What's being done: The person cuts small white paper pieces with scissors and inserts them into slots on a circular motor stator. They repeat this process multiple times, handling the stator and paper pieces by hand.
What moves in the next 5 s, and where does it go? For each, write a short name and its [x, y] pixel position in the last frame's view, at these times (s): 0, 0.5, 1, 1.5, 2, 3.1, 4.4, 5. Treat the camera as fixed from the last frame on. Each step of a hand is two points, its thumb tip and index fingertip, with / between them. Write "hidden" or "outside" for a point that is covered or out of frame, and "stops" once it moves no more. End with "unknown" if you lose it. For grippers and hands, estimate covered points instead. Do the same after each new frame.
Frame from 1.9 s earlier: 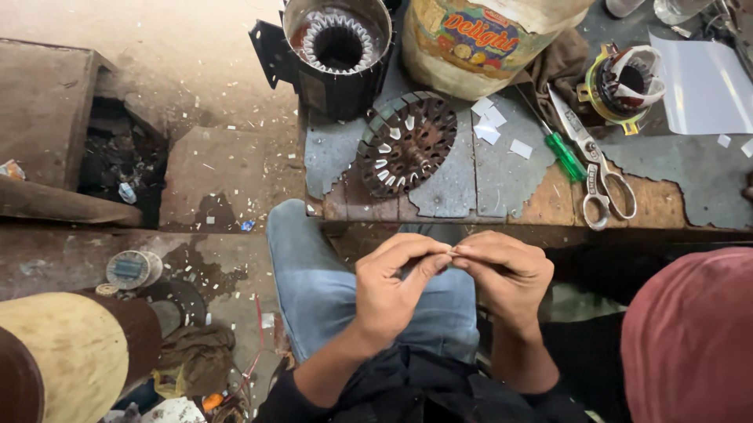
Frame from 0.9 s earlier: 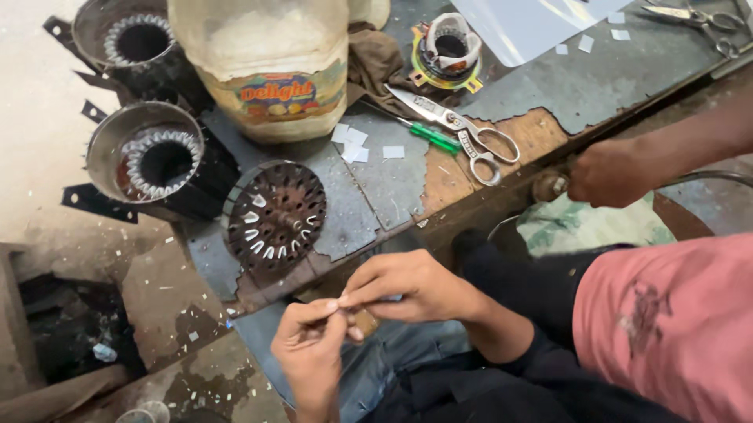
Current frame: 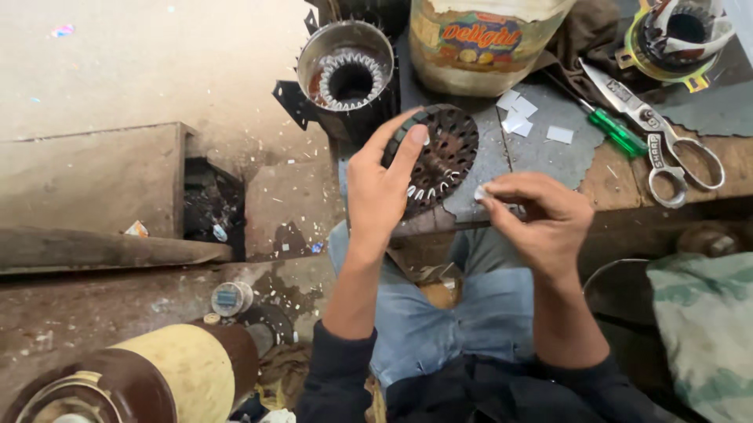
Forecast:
round slotted motor stator with shaft: [433, 156] [434, 181] [438, 188] [437, 186] [435, 185] [414, 164] [402, 158] [402, 158]
large steel scissors: [653, 127] [653, 127] [653, 127] [653, 127] [653, 127] [653, 127] [653, 127] [619, 119]
small white paper piece: [480, 194] [446, 184] [450, 190] [447, 188] [444, 190] hidden hidden hidden
small white paper piece: [560, 135] [560, 135] [560, 135] [560, 135] [560, 135] [560, 135] [500, 245] [457, 246]
left hand: [421, 132]/[413, 117] [432, 197]/[424, 168] [446, 210]/[432, 179] [441, 210]/[429, 181] [439, 209]/[428, 179] [414, 145]/[389, 127] [487, 255]/[478, 230] [460, 249]/[460, 235]
right hand: [488, 199]/[495, 182] [452, 190]/[460, 175] [452, 194]/[465, 185] [451, 188]/[462, 180] [446, 195]/[461, 183] [532, 177]/[535, 163] [515, 239]/[514, 230] [634, 174]/[647, 123]

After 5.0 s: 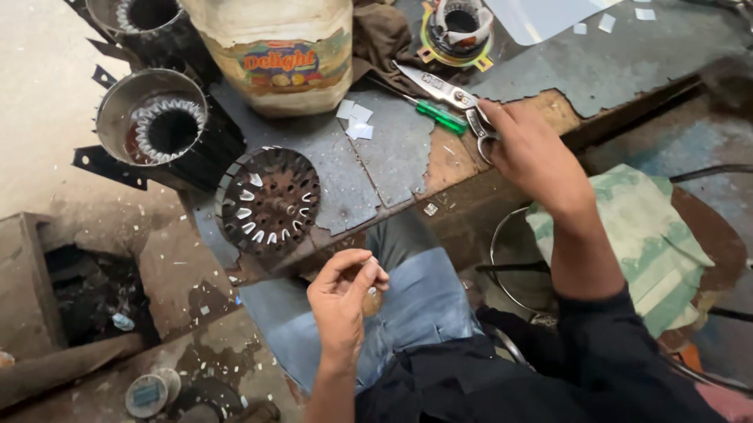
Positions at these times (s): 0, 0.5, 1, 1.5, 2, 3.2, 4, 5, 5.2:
large steel scissors: [464, 101] [481, 142] [390, 273] [392, 297] [385, 306] [415, 241] [403, 266] [393, 295] [391, 293]
small white paper piece: [375, 262] [350, 277] [352, 266] [345, 258] [342, 270] [345, 275] [344, 268] stops
left hand: [373, 268]/[368, 255] [354, 282]/[343, 265] [355, 268]/[329, 248] [356, 265]/[334, 238] [340, 268]/[330, 246] [338, 279]/[337, 267] [349, 270]/[335, 263] [352, 262]/[333, 238] [350, 264]/[332, 241]
right hand: [492, 146]/[482, 101] [460, 194]/[486, 147] [397, 329]/[385, 248] [444, 360]/[378, 288] [419, 365]/[373, 289] [421, 305]/[398, 226] [409, 327]/[394, 242] [433, 352]/[380, 287] [427, 350]/[381, 287]

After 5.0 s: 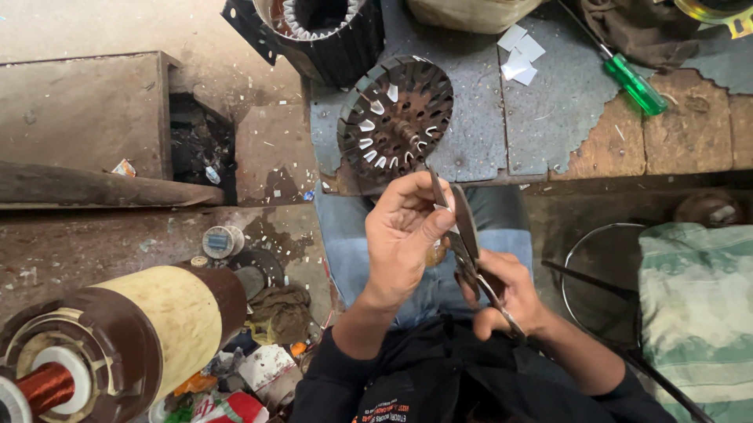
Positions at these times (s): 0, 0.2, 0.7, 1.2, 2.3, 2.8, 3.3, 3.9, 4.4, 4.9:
large steel scissors: [468, 264] [466, 262] [472, 252] [488, 219] [481, 250] [488, 246] [490, 248] [496, 247] [719, 76] [715, 55]
small white paper piece: [445, 211] [442, 213] hidden hidden [439, 206] [433, 207] [422, 213] [440, 214] [470, 236] [502, 217]
left hand: [448, 215]/[437, 181] [445, 217]/[435, 184] [451, 223]/[436, 176] [460, 214]/[455, 203] [443, 212]/[435, 180] [439, 211]/[429, 176] [428, 216]/[418, 181] [441, 223]/[441, 192] [465, 235]/[462, 225] [482, 224]/[491, 218]
right hand: [485, 339]/[451, 247] [480, 333]/[452, 249] [479, 317]/[470, 265] [463, 278]/[488, 193] [472, 306]/[474, 240] [478, 297]/[480, 243] [469, 288]/[483, 246] [471, 283]/[488, 252] [686, 144]/[748, 55] [511, 225]/[522, 204]

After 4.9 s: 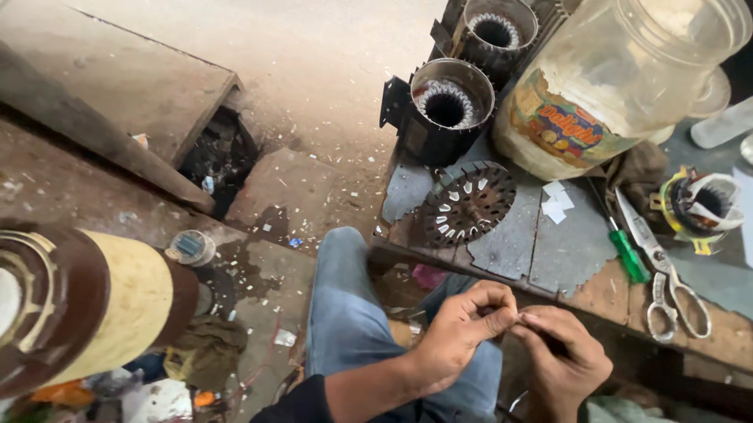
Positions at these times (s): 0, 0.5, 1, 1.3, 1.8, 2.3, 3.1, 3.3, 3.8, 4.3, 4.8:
round slotted motor stator with shaft: [468, 203] [468, 203] [468, 203] [468, 203] [468, 203] [469, 218] [473, 222] [478, 226] [479, 223] [464, 205] [462, 204]
small white paper piece: [519, 316] [507, 313] [490, 316] [486, 314] [516, 317] [534, 289] [498, 228] [500, 236] hidden hidden hidden
left hand: [510, 313]/[514, 313] [500, 310]/[502, 303] [485, 323]/[485, 314] [476, 320]/[478, 314] [500, 298]/[502, 291] [511, 182]/[509, 172] [488, 238]/[489, 215] [486, 238]/[488, 215] [487, 234]/[489, 212] [479, 183]/[479, 170] [488, 190]/[473, 168]
right hand: [516, 328]/[533, 312] [512, 323]/[521, 309] [497, 330]/[501, 316] [494, 326]/[496, 311] [516, 322]/[529, 310] [537, 296]/[553, 288] [497, 238]/[517, 230] [495, 245]/[520, 233] [502, 234]/[521, 227] [584, 232]/[600, 223] [558, 220]/[575, 208]

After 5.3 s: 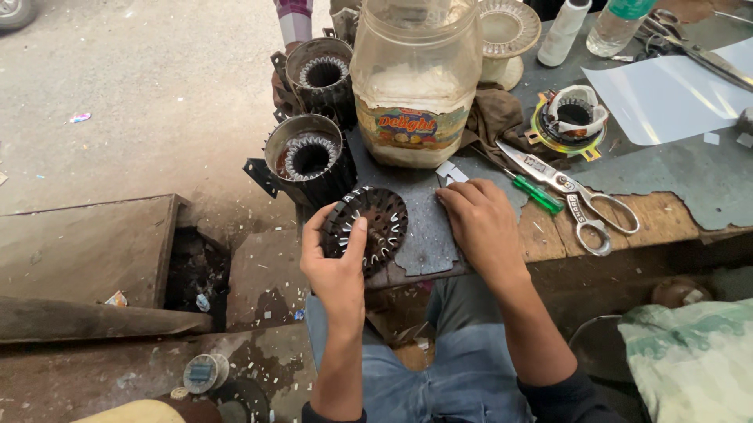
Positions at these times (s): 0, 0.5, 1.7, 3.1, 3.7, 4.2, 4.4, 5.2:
large steel scissors: [566, 186] [566, 186] [577, 185] [444, 333] [444, 352] [444, 353] [442, 353] [471, 321]
small white paper piece: [444, 186] hidden [402, 305] [411, 290] [405, 292] [408, 293] [410, 301] [400, 307]
left hand: [360, 221]/[338, 208] [400, 290]/[374, 269] [406, 310]/[400, 289] [413, 301]/[403, 278] [411, 299]/[403, 272] [412, 302]/[406, 274] [416, 307]/[408, 285] [417, 311]/[416, 293]
right hand: [445, 205]/[441, 191] [455, 241]/[450, 233] [579, 230]/[585, 193] [446, 411]/[433, 314] [460, 413]/[423, 331] [456, 411]/[423, 329] [429, 402]/[423, 326] [461, 381]/[462, 299]

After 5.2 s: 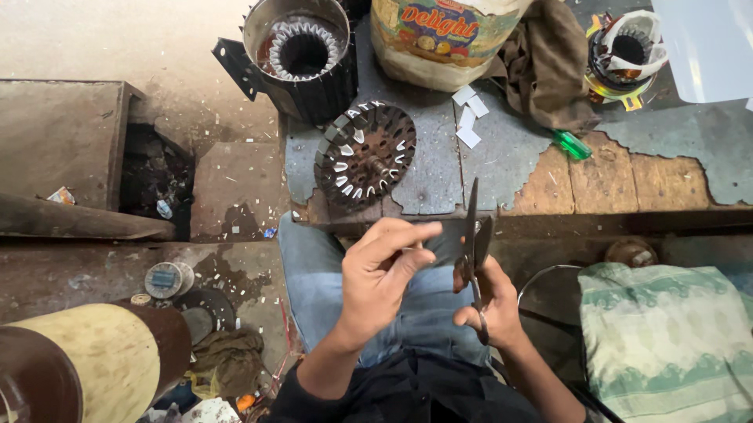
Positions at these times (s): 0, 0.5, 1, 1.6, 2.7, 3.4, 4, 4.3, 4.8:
large steel scissors: [472, 264] [463, 272] [443, 280] [437, 297] [456, 271] [451, 276] [458, 267] [450, 267] [452, 263]
small white paper piece: [410, 248] [404, 252] [416, 243] [408, 232] [413, 219] [405, 225] [404, 225] stops
left hand: [432, 255]/[434, 234] [400, 250]/[395, 235] [418, 248]/[406, 218] [413, 242]/[405, 210] [412, 228]/[410, 206] [411, 227]/[395, 199] [411, 230]/[395, 196] [410, 228]/[392, 195] [408, 228]/[389, 194]
right hand: [458, 325]/[467, 242] [440, 335]/[456, 248] [446, 365]/[436, 259] [453, 366]/[422, 270] [452, 327]/[448, 246] [445, 327]/[440, 260] [455, 293]/[447, 276] [446, 322]/[440, 258] [442, 316]/[441, 263]

